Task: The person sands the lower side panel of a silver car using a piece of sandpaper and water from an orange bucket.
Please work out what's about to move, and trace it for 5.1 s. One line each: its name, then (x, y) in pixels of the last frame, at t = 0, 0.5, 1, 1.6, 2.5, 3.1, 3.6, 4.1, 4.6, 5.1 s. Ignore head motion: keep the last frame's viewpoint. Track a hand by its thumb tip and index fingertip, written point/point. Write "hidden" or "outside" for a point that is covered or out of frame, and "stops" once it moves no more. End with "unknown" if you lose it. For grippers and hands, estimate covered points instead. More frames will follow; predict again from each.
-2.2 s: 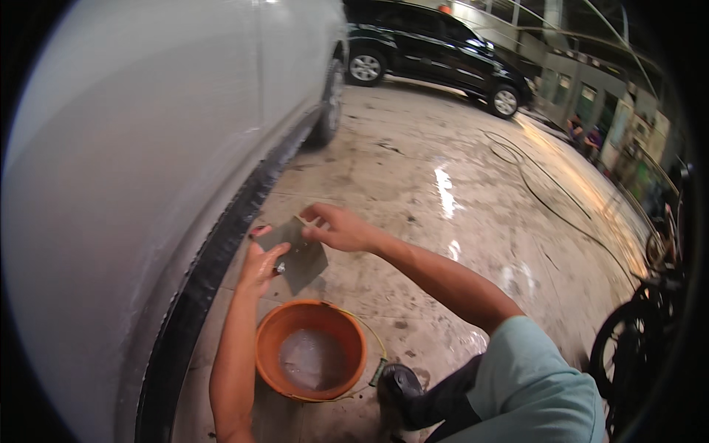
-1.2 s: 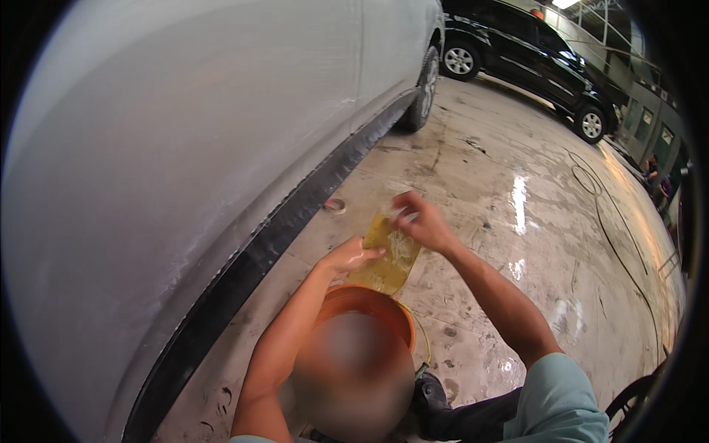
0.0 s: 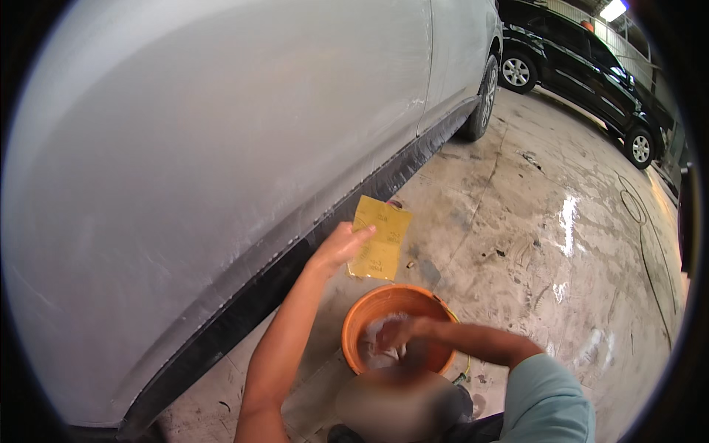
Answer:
yellow-backed sandpaper sheet: (379, 238) (384, 232) (376, 232) (383, 273) (395, 329) (300, 147) (292, 133) (331, 112) (424, 88) (423, 102)
left hand: (372, 228)/(376, 233) (379, 228)/(385, 225) (370, 229)/(374, 224) (368, 236)/(371, 258) (371, 258)/(369, 259) (349, 294)/(340, 291) (314, 318)/(312, 306) (295, 338)/(290, 328) (303, 347)/(300, 337) (296, 337)/(293, 326)
right hand: (377, 345)/(380, 341) (432, 186)/(406, 190) (413, 199)/(394, 192) (381, 301)/(383, 260) (387, 327)/(382, 329) (265, 171)/(303, 124) (288, 138)/(326, 105) (312, 118)/(346, 92) (388, 94)/(413, 79) (397, 93)/(414, 93)

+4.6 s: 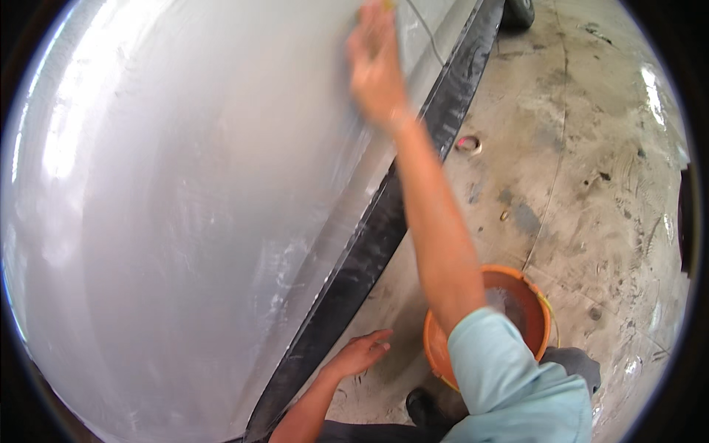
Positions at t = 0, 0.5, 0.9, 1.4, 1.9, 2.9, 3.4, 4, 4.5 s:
yellow-backed sandpaper sheet: (380, 17) (408, 27) (382, 52) (403, 47) (380, 44) (379, 24) (323, 67) (358, 23) (315, 26)
left hand: (387, 347)/(387, 334) (376, 343)/(376, 327) (383, 336)/(383, 321) (382, 336)/(382, 321) (388, 340)/(389, 325) (395, 339)/(396, 323) (391, 341)/(392, 324) (396, 340)/(397, 320) (390, 340)/(392, 320)
right hand: (334, 62)/(359, 15) (360, 41)/(392, 21) (360, 58)/(392, 38) (378, 54)/(408, 36) (361, 50)/(393, 23) (342, 70)/(368, 24) (319, 105)/(332, 42) (334, 72)/(360, 15) (317, 61)/(327, 4)

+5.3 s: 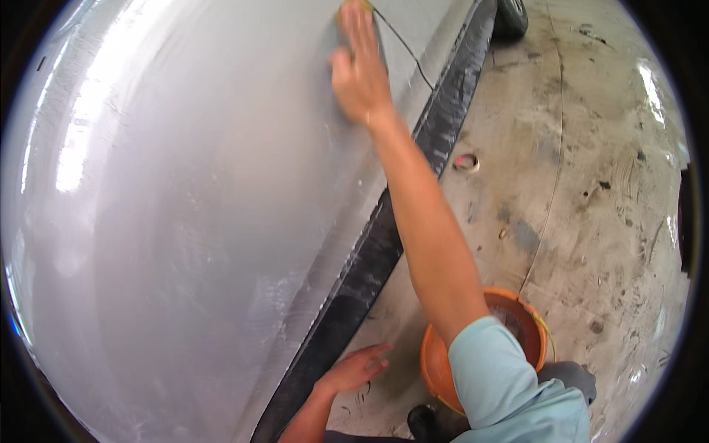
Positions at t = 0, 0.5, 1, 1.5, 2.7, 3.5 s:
yellow-backed sandpaper sheet: (354, 22) (327, 68) (304, 47) hidden (274, 214) (249, 216)
left hand: (388, 363)/(390, 344) (389, 360)/(392, 342) (382, 357)/(382, 339) (379, 363)/(381, 344) (384, 370)/(387, 349) (378, 382)/(381, 364)
right hand: (330, 74)/(348, 21) (313, 118)/(333, 54) (300, 86)/(313, 21) (326, 68)/(350, 13) (270, 238)/(290, 172) (272, 252)/(260, 191)

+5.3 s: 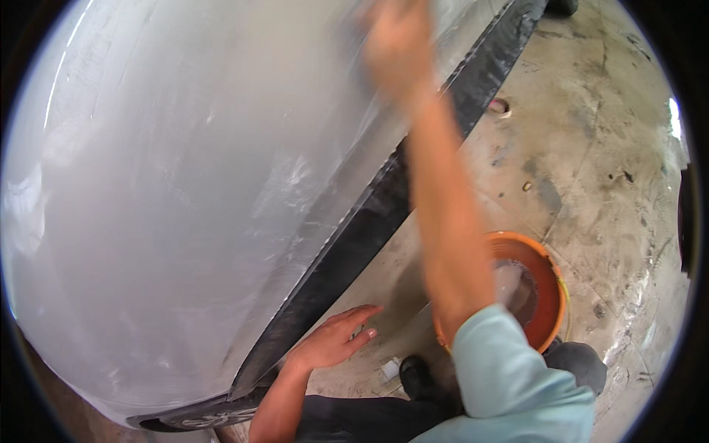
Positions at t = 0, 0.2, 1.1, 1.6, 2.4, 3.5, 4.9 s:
yellow-backed sandpaper sheet: hidden outside (264, 62) (239, 114) (215, 188) (493, 278) (276, 79)
left hand: (373, 334)/(381, 308) (375, 330)/(382, 306) (371, 351)/(370, 330) (371, 390)/(373, 371) (342, 386)/(348, 366) (360, 379)/(368, 358) (330, 382)/(337, 362)
right hand: (349, 44)/outside (348, 53)/outside (237, 151)/(236, 39) unknown

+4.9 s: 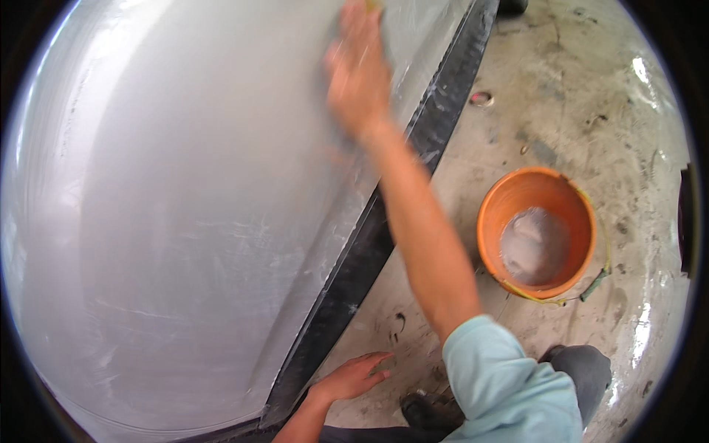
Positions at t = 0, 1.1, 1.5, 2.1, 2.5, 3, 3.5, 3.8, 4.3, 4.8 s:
yellow-backed sandpaper sheet: (363, 22) (307, 118) (285, 146) (379, 35) (310, 47) (286, 80) (270, 104) (287, 88) (318, 61) (326, 97)
left hand: (387, 374)/(389, 353) (380, 358)/(383, 343) (378, 358)/(379, 342) (380, 365)/(382, 351) (380, 370)/(383, 353) (382, 366)/(385, 347) (390, 368)/(395, 351) (383, 368)/(388, 350) stops
right hand: (320, 78)/(338, 27) (321, 136)/(332, 71) (301, 193)/(288, 132) (340, 92)/(353, 43) (280, 82)/(284, 14) (330, 82)/(322, 55) (312, 129)/(299, 99) (352, 23)/outside (320, 99)/(326, 45) (335, 129)/(326, 72)

